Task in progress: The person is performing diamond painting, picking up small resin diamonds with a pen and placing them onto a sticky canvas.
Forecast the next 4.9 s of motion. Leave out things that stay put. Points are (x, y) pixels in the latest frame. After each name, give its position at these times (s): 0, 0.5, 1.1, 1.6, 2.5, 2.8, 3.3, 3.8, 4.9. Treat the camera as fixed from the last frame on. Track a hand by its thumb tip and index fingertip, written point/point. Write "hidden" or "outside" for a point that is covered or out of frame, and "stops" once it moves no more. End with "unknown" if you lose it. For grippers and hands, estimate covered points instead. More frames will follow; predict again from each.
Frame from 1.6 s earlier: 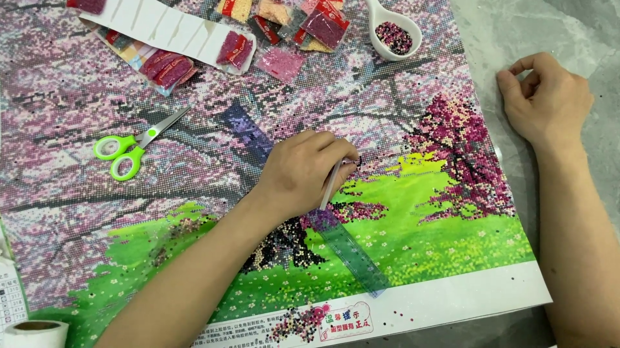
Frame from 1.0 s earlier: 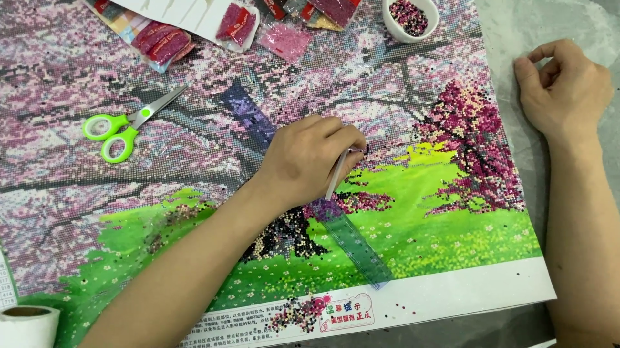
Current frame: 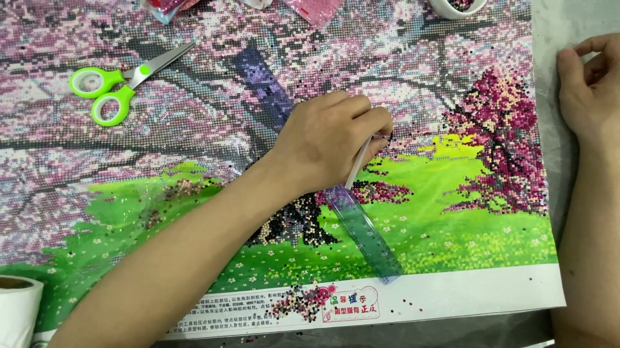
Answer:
translucent diamond painting pen: (357, 162) (360, 159) (370, 162) (370, 162) (373, 163) (371, 163) (371, 162) (367, 160) (374, 164)
left hand: (383, 138)/(381, 133) (387, 137)/(390, 131) (405, 147)/(403, 137) (406, 149)/(403, 136) (410, 150)/(407, 138) (408, 150)/(405, 138) (410, 151)/(406, 135) (403, 147)/(400, 134) (410, 150)/(408, 136)
right hand: (564, 50)/(576, 52) (565, 49)/(576, 56) (578, 54)/(582, 57) (592, 51)/(592, 56) (591, 53)/(590, 56) (591, 54)/(590, 55) (592, 53)/(589, 55) (590, 52)/(590, 55) (578, 51)/(581, 56)

